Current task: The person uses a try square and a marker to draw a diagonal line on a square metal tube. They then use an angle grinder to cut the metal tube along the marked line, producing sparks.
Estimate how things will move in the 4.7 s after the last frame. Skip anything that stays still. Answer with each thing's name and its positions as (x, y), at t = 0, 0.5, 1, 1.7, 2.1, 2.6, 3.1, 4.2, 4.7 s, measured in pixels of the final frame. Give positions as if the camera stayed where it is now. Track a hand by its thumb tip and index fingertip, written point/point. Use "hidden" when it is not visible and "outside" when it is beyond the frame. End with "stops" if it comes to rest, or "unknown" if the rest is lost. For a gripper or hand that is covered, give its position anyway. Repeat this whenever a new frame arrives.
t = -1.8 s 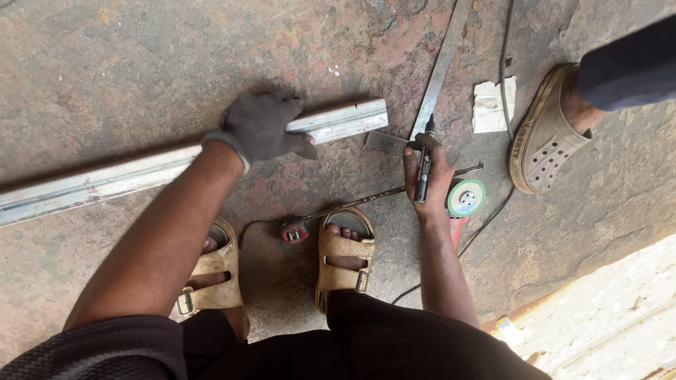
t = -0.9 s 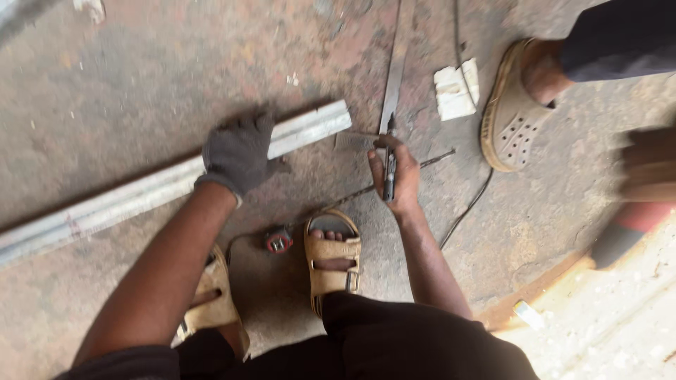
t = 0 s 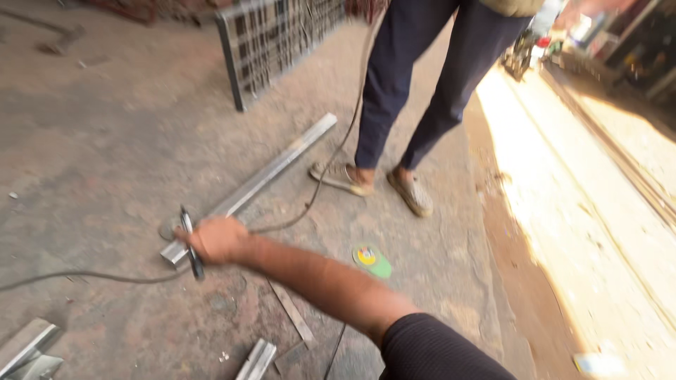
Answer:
long square metal tube: (255, 362) hidden hidden outside outside (245, 369) (231, 373) outside outside
steel try square: (294, 315) (294, 315) (294, 315) (294, 315) (294, 315) (294, 315) (294, 315) (294, 315) (272, 286)
black marker pen: (191, 243) (251, 271) (243, 275) (275, 244) (296, 251) (272, 271) (248, 291) (258, 281) (296, 340)
right hand: (199, 252)/(184, 239) (260, 284)/(246, 269) (254, 287)/(240, 271) (284, 262)/(271, 244) (304, 268)/(297, 251) (285, 304)/(259, 286) (257, 295)/(245, 289) (269, 298)/(253, 278) (299, 347)/(292, 333)

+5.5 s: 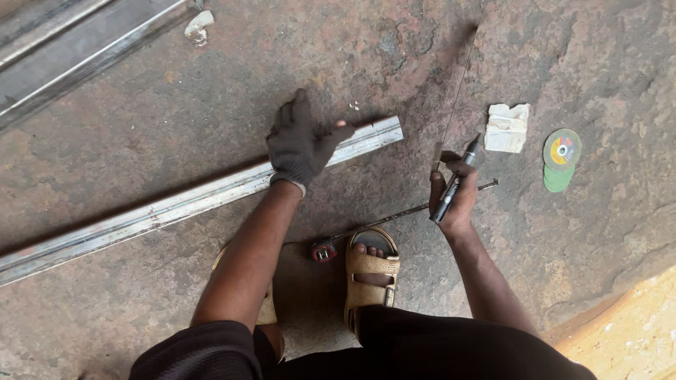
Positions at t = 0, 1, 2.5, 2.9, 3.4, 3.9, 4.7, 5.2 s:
long square metal tube: (195, 201) (206, 206) (228, 202) stops
steel try square: (452, 114) (356, 112) (363, 97) (362, 95) (360, 95) (358, 98) (364, 95) (364, 94)
black marker pen: (455, 180) (383, 201) (387, 189) stops
left hand: (352, 132)/(306, 92) (365, 134)/(349, 132) (364, 119)/(361, 123) stops
right hand: (436, 172)/(450, 165) (375, 198)/(372, 193) (365, 190)/(378, 176) stops

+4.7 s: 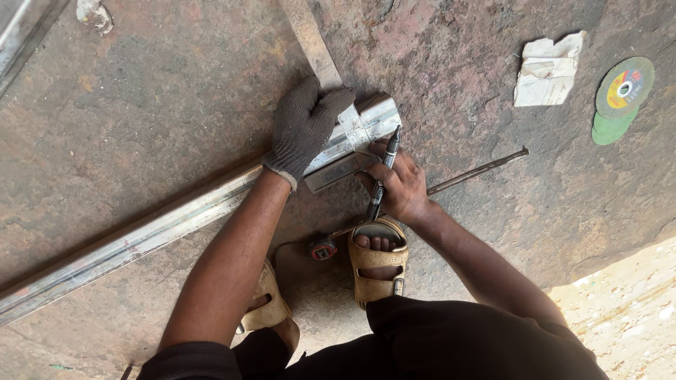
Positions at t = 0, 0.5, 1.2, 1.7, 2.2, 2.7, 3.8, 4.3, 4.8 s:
black marker pen: (384, 174) (384, 173) (398, 160) (387, 168) (386, 170) (410, 164) (409, 145) (404, 148) (425, 169)
right hand: (357, 176)/(369, 165) (356, 175)/(366, 163) (374, 158)/(382, 147) (364, 172)/(371, 162) (365, 174)/(369, 162) (384, 168)/(388, 149) (378, 137)/(375, 126) (372, 141)/(373, 124) (398, 160)/(395, 156)

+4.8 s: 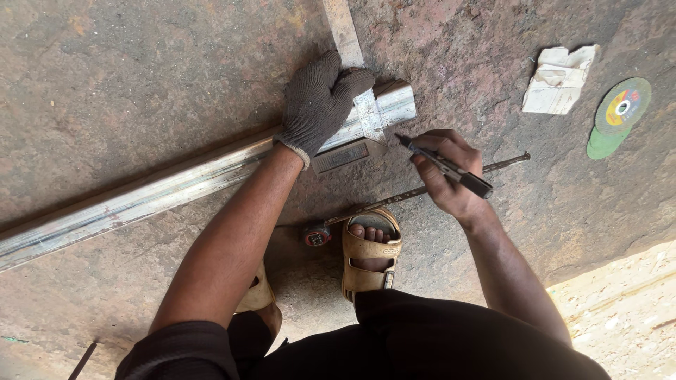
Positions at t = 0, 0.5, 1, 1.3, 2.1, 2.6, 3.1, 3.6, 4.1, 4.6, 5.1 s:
long square metal tube: (203, 179) (203, 179) (203, 179) (203, 179) (203, 179) (203, 179) (203, 179) (203, 179) (203, 179) (203, 179) (180, 177)
steel try square: (352, 59) (352, 61) (350, 55) (349, 56) (348, 56) (350, 52) (349, 54) (352, 52) (353, 50) (347, 59) (437, 91)
black marker pen: (446, 166) (409, 177) (430, 143) (430, 139) (431, 145) (430, 152) (431, 151) (422, 131) (445, 171) (408, 156) (468, 166)
left hand: (367, 74)/(361, 76) (370, 78)/(360, 79) (368, 75)/(359, 73) (368, 74)/(359, 74) (366, 71)/(359, 70) (368, 69)/(360, 70) (366, 72)/(360, 71) (372, 70)/(360, 71) (372, 70)/(359, 72) (365, 80)/(357, 82) (335, 161)/(308, 101)
right hand: (420, 153)/(416, 149) (393, 164)/(402, 137) (410, 136)/(404, 120) (411, 132)/(403, 118) (408, 137)/(402, 125) (415, 144)/(407, 130) (406, 144)/(405, 126) (404, 121)/(395, 110) (421, 155)/(416, 137) (395, 148)/(388, 138) (446, 150)/(436, 155)

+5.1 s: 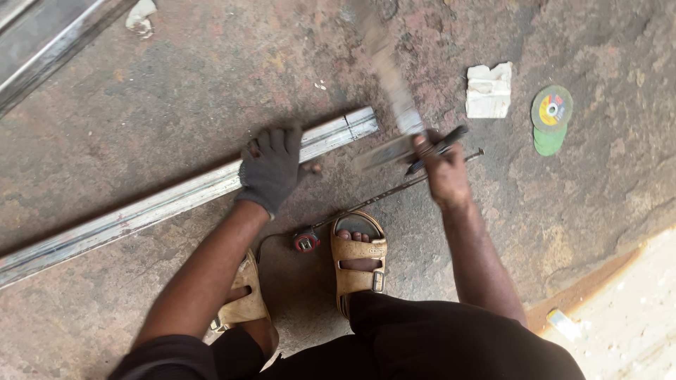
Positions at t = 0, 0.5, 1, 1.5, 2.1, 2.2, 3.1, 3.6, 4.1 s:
long square metal tube: (188, 194) (174, 174) (185, 177) stops
steel try square: (397, 93) (401, 92) (323, 86) (292, 68) (282, 69) (286, 71) (302, 70) (304, 58) (303, 58)
black marker pen: (436, 151) (454, 161) (399, 141) (391, 111) (391, 108) (395, 106) (412, 121) (404, 116) (405, 119)
left hand: (322, 164)/(293, 114) (310, 147)/(283, 103) (344, 99)/(269, 48) (346, 84)/(303, 38) (350, 67)/(324, 43) (351, 70)/(324, 48) (360, 78)/(332, 47) (358, 79)/(331, 60) (360, 77)/(332, 51)
right hand: (414, 139)/(408, 147) (431, 151)/(423, 153) (379, 136)/(378, 140) (374, 115)/(380, 116) (372, 115)/(374, 112) (374, 114)/(375, 112) (387, 122)/(387, 121) (382, 118)/(386, 108) (380, 118)/(379, 114)

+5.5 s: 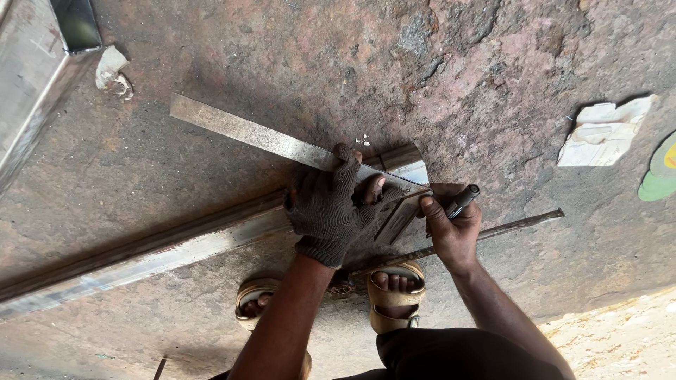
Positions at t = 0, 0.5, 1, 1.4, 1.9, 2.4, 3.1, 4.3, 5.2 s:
black marker pen: (457, 205) (460, 203) (461, 200) (461, 197) (464, 197) (464, 194) (468, 196) (462, 192) (455, 189)
left hand: (381, 178)/(353, 150) (388, 175)/(356, 144) (396, 180)/(355, 138) (391, 175)/(359, 143) (392, 176)/(361, 146) (391, 175)/(362, 144) (388, 185)/(358, 149) (382, 177)/(354, 150) (380, 179)/(353, 150)
right hand: (427, 201)/(428, 192) (426, 200)/(433, 189) (428, 202)/(436, 187) (430, 201)/(435, 186) (429, 199)/(435, 187) (430, 195)/(434, 186) (433, 197)/(435, 188) (427, 178)/(422, 175) (414, 175)/(415, 173)

